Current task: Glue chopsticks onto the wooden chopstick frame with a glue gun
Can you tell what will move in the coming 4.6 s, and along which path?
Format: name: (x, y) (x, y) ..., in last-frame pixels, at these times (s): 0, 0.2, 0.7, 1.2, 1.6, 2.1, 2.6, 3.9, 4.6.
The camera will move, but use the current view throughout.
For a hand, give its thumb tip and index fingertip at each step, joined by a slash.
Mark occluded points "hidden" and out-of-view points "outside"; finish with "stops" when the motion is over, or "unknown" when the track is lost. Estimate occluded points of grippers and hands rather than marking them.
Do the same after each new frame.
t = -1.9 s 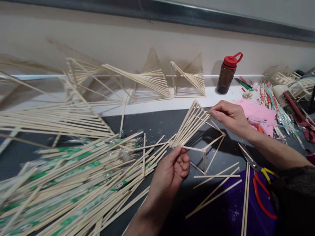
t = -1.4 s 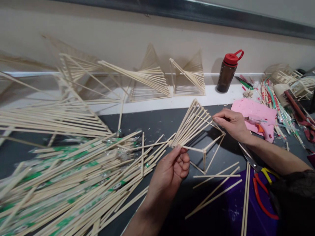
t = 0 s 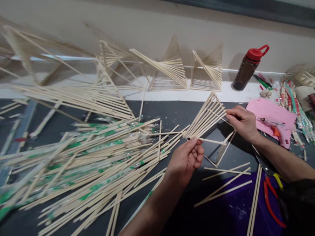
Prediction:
left hand: (201, 135)/(200, 144) (201, 136)/(200, 144) (199, 140)/(202, 149) stops

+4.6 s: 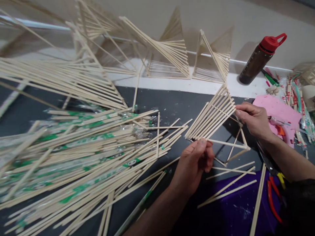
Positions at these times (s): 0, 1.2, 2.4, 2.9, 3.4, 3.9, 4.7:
pink hot glue gun: (283, 128) (283, 128) (283, 128) (278, 126) (301, 121) (274, 118) (266, 115)
single wooden chopstick: (220, 125) (222, 124) (218, 133) (219, 133) (219, 133) (218, 137) (218, 138)
left hand: (209, 136)/(210, 147) (209, 137)/(213, 147) (199, 136)/(212, 147) (203, 138)/(213, 149) (204, 138)/(213, 148) (210, 138)/(211, 149) (213, 140)/(212, 150)
right hand: (235, 112)/(232, 109) (236, 112)/(233, 109) (298, 133)/(290, 132) (282, 135)/(285, 137) (304, 127)/(296, 130) (275, 130)/(268, 127) (264, 127)/(266, 137)

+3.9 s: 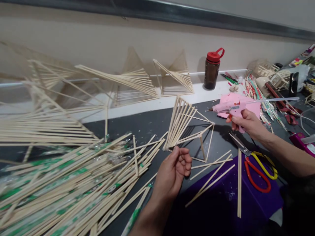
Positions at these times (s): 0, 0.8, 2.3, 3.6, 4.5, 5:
pink hot glue gun: (230, 109) (223, 109) (221, 110) (252, 112) (251, 115) (251, 115)
left hand: (181, 143)/(186, 152) (182, 143)/(187, 153) (181, 147)/(187, 153) (184, 144)/(188, 152) (194, 146)/(192, 138) (198, 138)/(190, 136)
right hand: (230, 119)/(229, 118) (222, 119)/(229, 126) (220, 120)/(224, 123) (253, 116)/(258, 121) (261, 100)/(261, 105) (240, 116)/(241, 121)

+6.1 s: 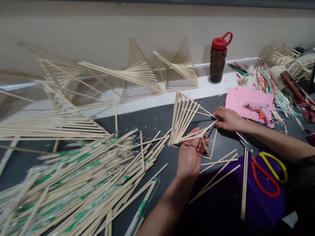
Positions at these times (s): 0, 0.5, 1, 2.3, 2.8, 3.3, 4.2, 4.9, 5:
wooden chopstick frame with fanned sticks: (192, 123) (192, 129) (190, 130) (187, 136) (185, 135) (188, 133) stops
left hand: (203, 131)/(198, 130) (200, 133)/(197, 132) (199, 132)/(196, 131) (175, 146)/(183, 157) (176, 147)/(179, 160) (177, 146)/(180, 158) (179, 147)/(183, 157) stops
right hand: (216, 123)/(213, 118) (220, 131)/(215, 127) (211, 125)/(211, 127) (209, 118)/(214, 122) (208, 120)/(209, 123) (211, 121)/(208, 122) (209, 118)/(207, 120) stops

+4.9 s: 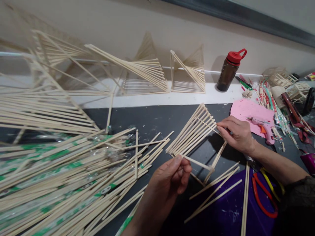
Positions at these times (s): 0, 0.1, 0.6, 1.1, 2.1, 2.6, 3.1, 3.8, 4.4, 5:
wooden chopstick frame with fanned sticks: (198, 140) (198, 140) (197, 139) (198, 139) (199, 141) (201, 143) (200, 144) (201, 146) (199, 151) (197, 155)
single wooden chopstick: (199, 141) (199, 141) (200, 141) (200, 141) (199, 142) (203, 144) (204, 146) stops
left hand: (189, 154)/(186, 167) (189, 155)/(186, 167) (188, 156)/(187, 167) (187, 155)/(187, 167) (187, 156)/(183, 167) (186, 161)/(194, 172) (188, 164)/(198, 177) (202, 164)/(209, 175) (204, 166)/(210, 173) (204, 163)/(212, 175)
right hand: (219, 127)/(215, 128) (219, 128)/(215, 128) (215, 126)/(216, 127) (215, 127)/(214, 128) (214, 126)/(214, 130) (220, 126)/(220, 130) (216, 128)/(218, 130) (213, 123)/(211, 122) (239, 150)/(234, 139) (225, 170)/(220, 157)

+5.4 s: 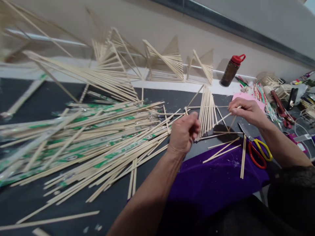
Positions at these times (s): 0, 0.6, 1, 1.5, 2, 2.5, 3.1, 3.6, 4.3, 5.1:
wooden chopstick frame with fanned sticks: (208, 114) (210, 111) (211, 109) (209, 109) stops
pink hot glue gun: hidden hidden hidden (262, 112) (262, 112) (262, 112) (254, 113) (263, 104) (246, 116) (243, 117)
left hand: (199, 112)/(198, 126) (218, 108)/(213, 111) (220, 108)/(216, 110) (220, 109)/(217, 109) (219, 111)/(216, 110) (219, 110)/(216, 109) (218, 110)/(216, 109) (220, 110)/(216, 110) (218, 110)/(217, 110) (216, 111)/(218, 110)
right hand: (231, 111)/(232, 115) (227, 98)/(223, 98) (231, 98)/(229, 88) (221, 113)/(221, 116) (220, 114)/(220, 118) (222, 114)/(222, 120) (255, 118)/(258, 120) (263, 114)/(264, 113) (246, 126)/(243, 129) (243, 127)/(244, 131)

